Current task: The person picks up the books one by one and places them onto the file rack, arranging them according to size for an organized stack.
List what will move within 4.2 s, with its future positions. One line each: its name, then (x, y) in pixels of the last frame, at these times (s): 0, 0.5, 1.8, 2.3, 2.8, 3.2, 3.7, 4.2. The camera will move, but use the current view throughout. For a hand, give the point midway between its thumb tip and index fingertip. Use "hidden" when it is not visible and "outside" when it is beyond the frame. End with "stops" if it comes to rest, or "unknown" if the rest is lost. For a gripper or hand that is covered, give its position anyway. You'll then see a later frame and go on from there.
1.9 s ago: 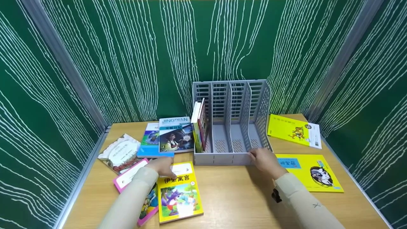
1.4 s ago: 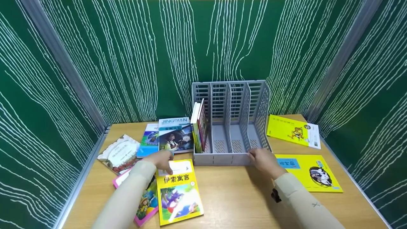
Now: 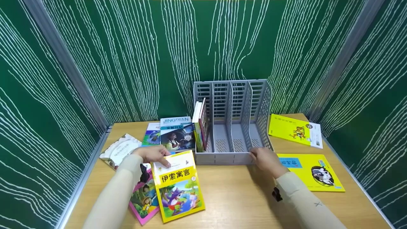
yellow fable book with cartoon cover: (178, 186) (186, 169) (220, 136) (223, 137) (222, 126) (223, 107) (228, 109) (221, 115)
left hand: (181, 166) (183, 153) (208, 136) (212, 137) (205, 128) (209, 140) (212, 150) (211, 154)
right hand: (257, 153) (257, 139) (227, 143) (228, 141) (233, 131) (237, 115) (236, 115) (228, 120)

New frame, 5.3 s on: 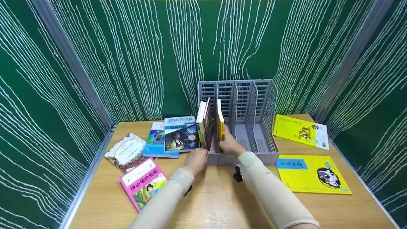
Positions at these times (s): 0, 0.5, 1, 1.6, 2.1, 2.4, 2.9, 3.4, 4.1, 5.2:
pink illustrated storybook: (146, 186) (146, 186) (146, 186) (146, 186) (151, 190) (153, 190) (155, 188) (157, 188) (182, 168) (217, 137)
left hand: (214, 153) (215, 153) (183, 150) (159, 163) (156, 170) (155, 169) (157, 162) (162, 163) (178, 149) (201, 129)
right hand: (228, 132) (227, 135) (238, 134) (247, 146) (250, 156) (251, 156) (250, 156) (250, 156) (249, 141) (224, 146)

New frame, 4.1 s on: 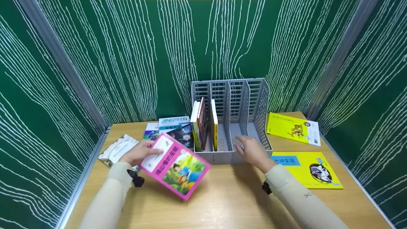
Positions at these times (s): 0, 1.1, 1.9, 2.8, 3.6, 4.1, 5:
pink illustrated storybook: (174, 166) (208, 135) (218, 134) (216, 110) (220, 106) (220, 114) (218, 124)
left hand: (173, 149) (196, 129) (205, 129) (203, 133) (207, 153) stops
right hand: (243, 139) (218, 145) (222, 139) (232, 118) (225, 115) (226, 123) (224, 132)

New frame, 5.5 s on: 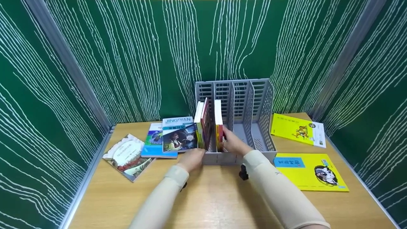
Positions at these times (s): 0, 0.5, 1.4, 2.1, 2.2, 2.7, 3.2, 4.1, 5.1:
teal and white JINGDIAN book: (179, 134) (179, 134) (179, 134) (179, 134) (179, 134) (180, 133) (180, 135) (177, 133) (172, 124)
left hand: (210, 155) (210, 152) (176, 141) (176, 147) (176, 148) (177, 148) (177, 148) (174, 141) (171, 135)
right hand: (227, 134) (230, 137) (254, 139) (257, 151) stops

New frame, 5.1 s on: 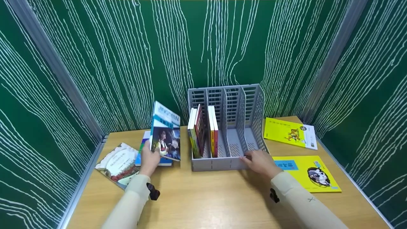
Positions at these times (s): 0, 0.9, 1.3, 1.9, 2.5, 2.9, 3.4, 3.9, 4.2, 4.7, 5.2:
teal and white JINGDIAN book: (165, 132) (169, 108) (196, 113) (223, 122) (247, 108) (260, 105) (253, 113) (242, 124) (236, 122) (232, 120) (231, 123)
left hand: (165, 142) (166, 130) (183, 135) (206, 139) (199, 139) (203, 151) (207, 160) stops
right hand: (250, 155) (234, 129) (227, 128) (237, 122) (261, 115) (272, 117) (263, 123) (251, 129) (244, 129) (240, 124) (239, 126)

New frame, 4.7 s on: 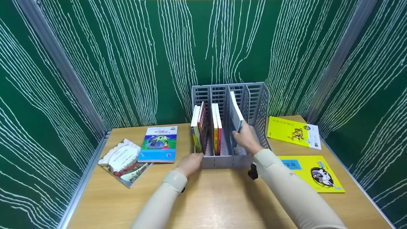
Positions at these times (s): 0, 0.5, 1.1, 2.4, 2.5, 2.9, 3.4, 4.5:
blue book with colorful picture: (158, 144) (158, 144) (158, 144) (158, 144) (158, 144) (162, 142) (164, 144) (168, 140)
left hand: (209, 158) (209, 158) (210, 155) (153, 153) (154, 154) (155, 153) (160, 156) (163, 149)
right hand: (244, 122) (242, 125) (243, 129) (252, 155) stops

